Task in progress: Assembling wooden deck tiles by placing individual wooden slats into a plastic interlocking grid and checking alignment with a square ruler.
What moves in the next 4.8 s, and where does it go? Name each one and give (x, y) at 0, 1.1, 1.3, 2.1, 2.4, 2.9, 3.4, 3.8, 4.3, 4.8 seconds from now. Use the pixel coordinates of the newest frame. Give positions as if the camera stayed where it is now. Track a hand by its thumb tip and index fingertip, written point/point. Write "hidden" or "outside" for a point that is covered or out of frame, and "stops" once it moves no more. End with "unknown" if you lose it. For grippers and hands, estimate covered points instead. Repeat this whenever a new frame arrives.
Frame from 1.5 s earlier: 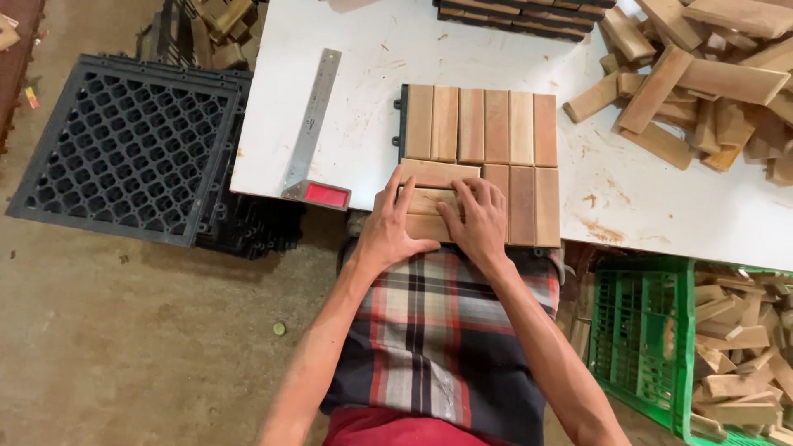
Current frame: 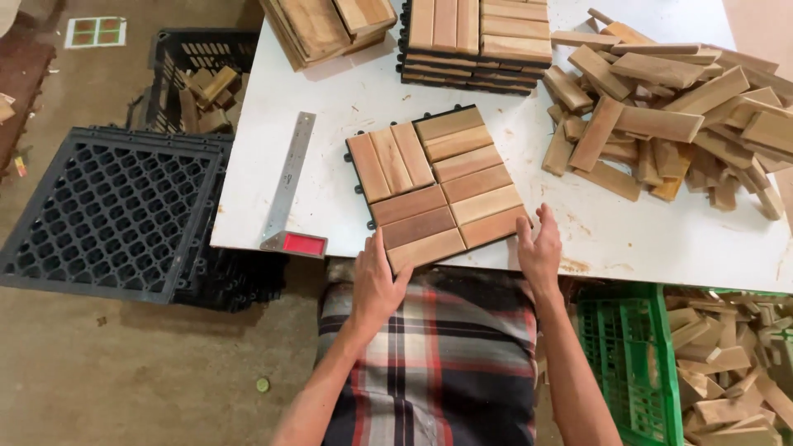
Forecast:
wooden deck tile with black plastic grid base: (436, 188) (440, 201) (443, 199) (446, 201) (447, 202) (450, 203) (451, 202) (446, 189) stops
brown wooden slat: (477, 185) (463, 227) (462, 223) (476, 235) (476, 238) (476, 240) (471, 232) (478, 210) (480, 202) (474, 201)
pale wooden slat: (486, 206) (460, 250) (463, 249) (470, 259) (469, 262) (470, 264) (459, 253) (473, 233) (479, 225) (473, 226)
reddish wooden slat: (494, 227) (446, 271) (449, 269) (455, 278) (454, 281) (455, 285) (448, 277) (470, 256) (478, 250) (475, 251)
left hand: (413, 267)/(380, 228) (476, 278)/(463, 238) (480, 272)/(467, 237) (463, 236)/(459, 236) (461, 237)/(458, 238) (462, 238)/(459, 240) (439, 227)/(438, 226) (381, 224)/(362, 208) (413, 242)/(378, 210) (425, 220)/(402, 190)
right hand: (521, 220)/(543, 205) (475, 214)/(489, 194) (471, 208)/(487, 190) (457, 199)/(473, 174) (461, 191)/(476, 171) (471, 192)/(480, 172) (473, 270)/(497, 239) (495, 237)/(509, 209) (505, 223)/(512, 202) (475, 219)/(485, 194)

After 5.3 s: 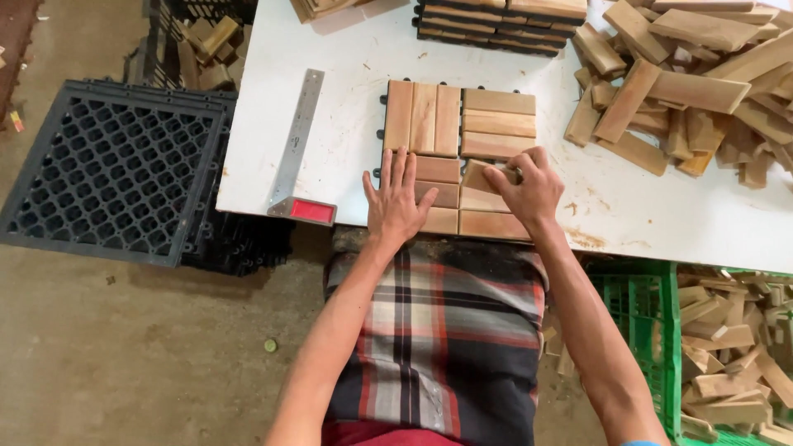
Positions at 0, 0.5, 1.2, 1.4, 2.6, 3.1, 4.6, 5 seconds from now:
brown wooden slat: (492, 178) (492, 193) (508, 211) (510, 185) (543, 179) (526, 192) stops
pale wooden slat: (488, 199) (488, 202) (489, 205) (494, 178) (501, 199) stops
reddish wooden slat: (492, 224) (492, 224) (479, 206) (487, 179) (475, 192) stops
left hand: (437, 189)/(414, 156) (438, 191)/(414, 158) (439, 190)/(416, 157) (448, 191)/(443, 165) (481, 224)/(483, 188) (486, 228)/(483, 188) (479, 248)/(481, 184) (472, 233)/(477, 191)
right hand: (485, 171)/(510, 169) (469, 211)/(503, 184) (489, 228)/(516, 199) (480, 206)/(515, 185) (521, 186)/(558, 173) (515, 200)/(539, 182) (493, 215)/(514, 194) (501, 191)/(509, 181)

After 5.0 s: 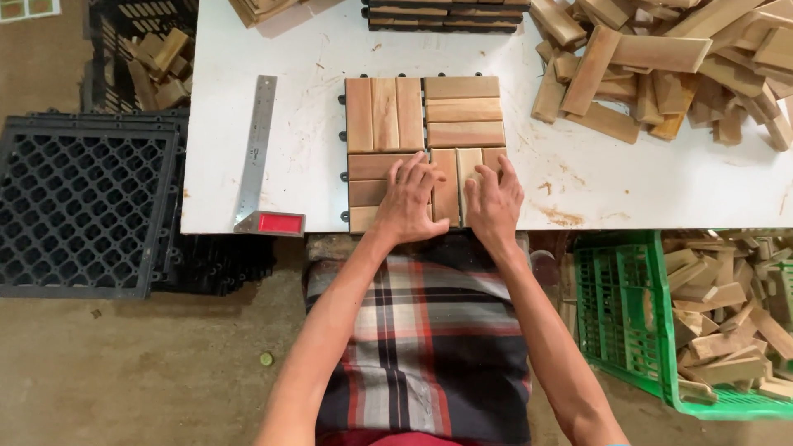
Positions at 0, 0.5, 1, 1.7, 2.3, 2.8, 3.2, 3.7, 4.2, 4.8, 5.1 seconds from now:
metal square ruler with red handle: (255, 162) (255, 162) (255, 162) (255, 162) (255, 162) (267, 180) (268, 190) (399, 208) (446, 148) stops
brown wooden slat: (497, 180) (496, 180) (492, 196) stops
left hand: (445, 226)/(444, 183) (425, 207)/(437, 204) (419, 198)/(432, 188) (420, 175)/(409, 154) (300, 198)/(287, 184) (312, 228)/(283, 213) (300, 237)/(272, 227) (282, 203)/(283, 205) (352, 148)/(350, 149) stops
right hand: (469, 180)/(477, 168) (462, 175)/(467, 161) (436, 156)/(436, 155) (450, 153)/(453, 156) (445, 160)/(452, 157) (311, 256)/(317, 260) (297, 242)/(301, 264) (479, 212)/(477, 222) (525, 148)/(525, 140) (525, 139)/(522, 130) (518, 143)/(513, 136)

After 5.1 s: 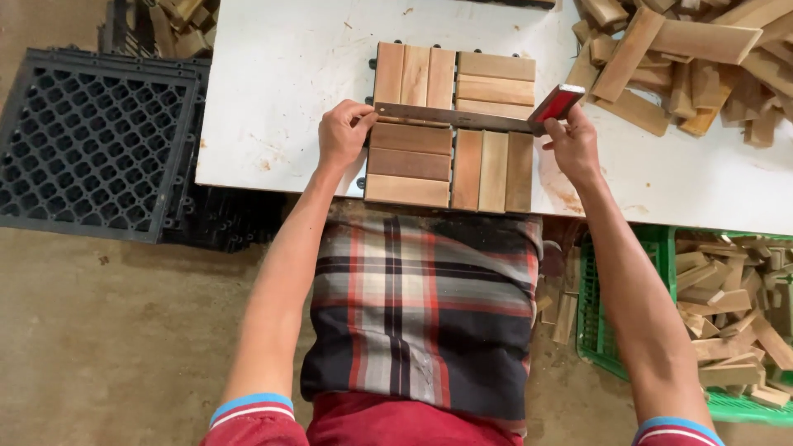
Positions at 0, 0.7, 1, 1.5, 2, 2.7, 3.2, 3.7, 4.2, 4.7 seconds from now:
metal square ruler with red handle: (471, 120) (469, 126) (469, 127) (470, 127) (469, 128) (471, 128) (471, 135) (447, 150) stops
left hand: (377, 119)/(375, 117) (374, 120)/(374, 118) (376, 120)/(374, 121) (374, 117)/(369, 118) (376, 118)/(370, 117) (376, 117)/(370, 117) (390, 56)/(395, 49) (458, 79)/(461, 53) (458, 89)/(453, 70) (461, 102)/(451, 99)
right hand: (548, 123)/(544, 115) (547, 124)/(543, 116) (538, 134)/(539, 123) (536, 133)/(539, 122) (537, 131)/(538, 118) (537, 133)/(540, 122) (522, 196)/(534, 189) (426, 230)/(439, 234) (434, 213)/(448, 217) (442, 213)/(450, 217)

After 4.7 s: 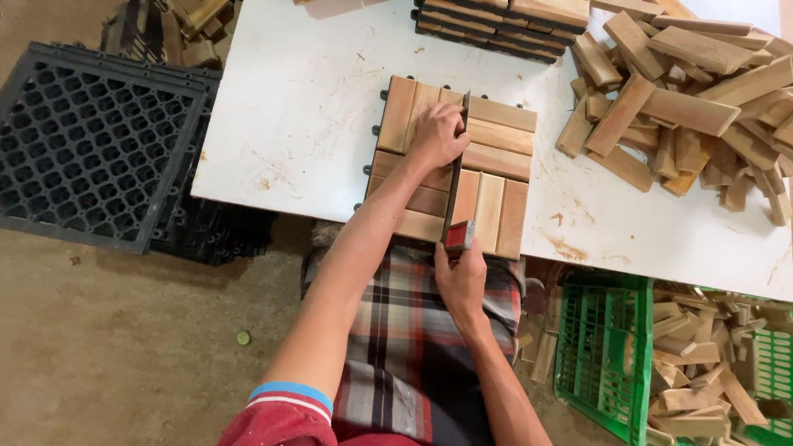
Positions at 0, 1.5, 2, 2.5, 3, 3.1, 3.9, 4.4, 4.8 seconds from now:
metal square ruler with red handle: (455, 177) (457, 177) (462, 159) stops
brown wooden slat: (512, 219) (514, 215) (493, 106) (485, 101) stops
pale wooden slat: (488, 213) (491, 211) (490, 129) (484, 124) stops
reddish wooden slat: (465, 206) (468, 204) (487, 151) stops
left hand: (468, 137)/(459, 133) (471, 132)/(445, 90) (380, 165)/(363, 168) (372, 150)/(371, 153) (365, 148)/(373, 147) stops
right hand: (444, 244)/(451, 249) (443, 249)/(457, 255) (528, 174)/(533, 167) (523, 164)/(525, 156) stops

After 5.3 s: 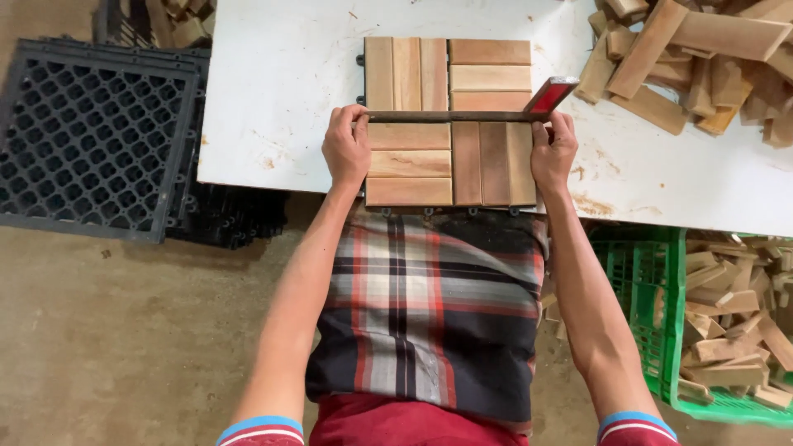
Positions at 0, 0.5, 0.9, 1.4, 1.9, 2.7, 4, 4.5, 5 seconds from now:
metal square ruler with red handle: (467, 116) (467, 117) (467, 117) (467, 116) (453, 130) (580, 120) (573, 108) stops
left hand: (364, 114)/(366, 115) (363, 116)/(366, 117) (362, 115)/(367, 116) (362, 114)/(366, 116) (340, 111)/(346, 108) (364, 112)/(360, 101) (393, 129)/(364, 92) (370, 164)/(361, 140) (397, 220)/(363, 165)
right hand: (539, 123)/(537, 108) (538, 124)/(537, 109) (539, 124)/(536, 110) (537, 122)/(537, 109) (527, 146)/(532, 138) (598, 170)/(607, 169) (455, 144)/(451, 126) (503, 188)/(520, 153) (500, 218)/(539, 174)

